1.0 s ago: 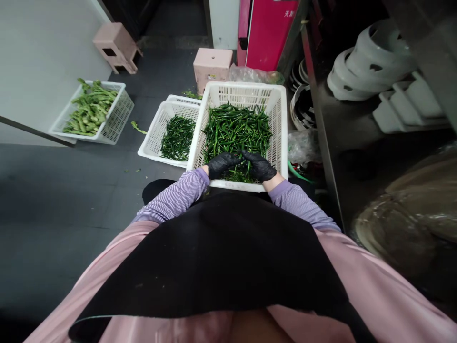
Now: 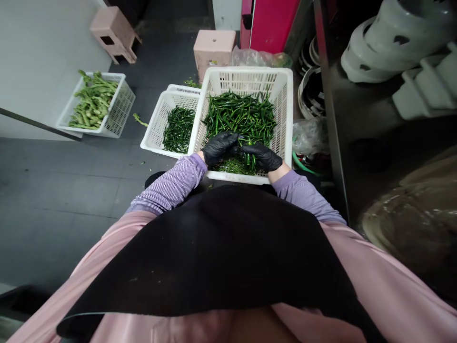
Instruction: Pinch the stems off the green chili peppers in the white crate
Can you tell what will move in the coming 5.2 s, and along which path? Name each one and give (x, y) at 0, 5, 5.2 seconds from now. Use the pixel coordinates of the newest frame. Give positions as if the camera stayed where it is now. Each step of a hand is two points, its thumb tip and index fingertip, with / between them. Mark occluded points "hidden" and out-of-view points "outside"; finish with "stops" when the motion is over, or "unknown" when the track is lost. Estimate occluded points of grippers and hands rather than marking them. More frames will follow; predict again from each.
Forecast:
right hand: (237, 150)/(236, 148) (241, 150)/(246, 148) (240, 145)/(247, 145)

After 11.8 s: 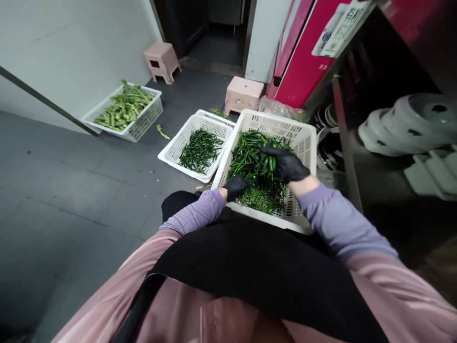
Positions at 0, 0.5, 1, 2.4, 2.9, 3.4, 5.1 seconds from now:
right hand: (255, 146)/(252, 149) (255, 155)/(258, 155) (257, 180)/(261, 186) (256, 171)/(259, 176) (257, 172)/(261, 177) (255, 172)/(261, 184) unknown

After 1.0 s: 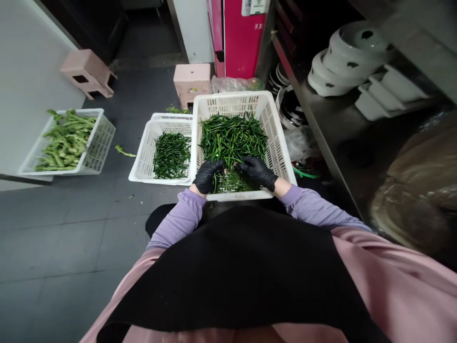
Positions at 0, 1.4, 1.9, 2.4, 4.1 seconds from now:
left hand: (228, 160)/(223, 161) (237, 168)/(230, 167) (239, 170)/(232, 167) (235, 170)/(228, 167) (241, 172)/(236, 173)
right hand: (232, 165)/(239, 169) (227, 156)/(233, 160) (228, 157)/(235, 160) (225, 158)/(237, 167) unknown

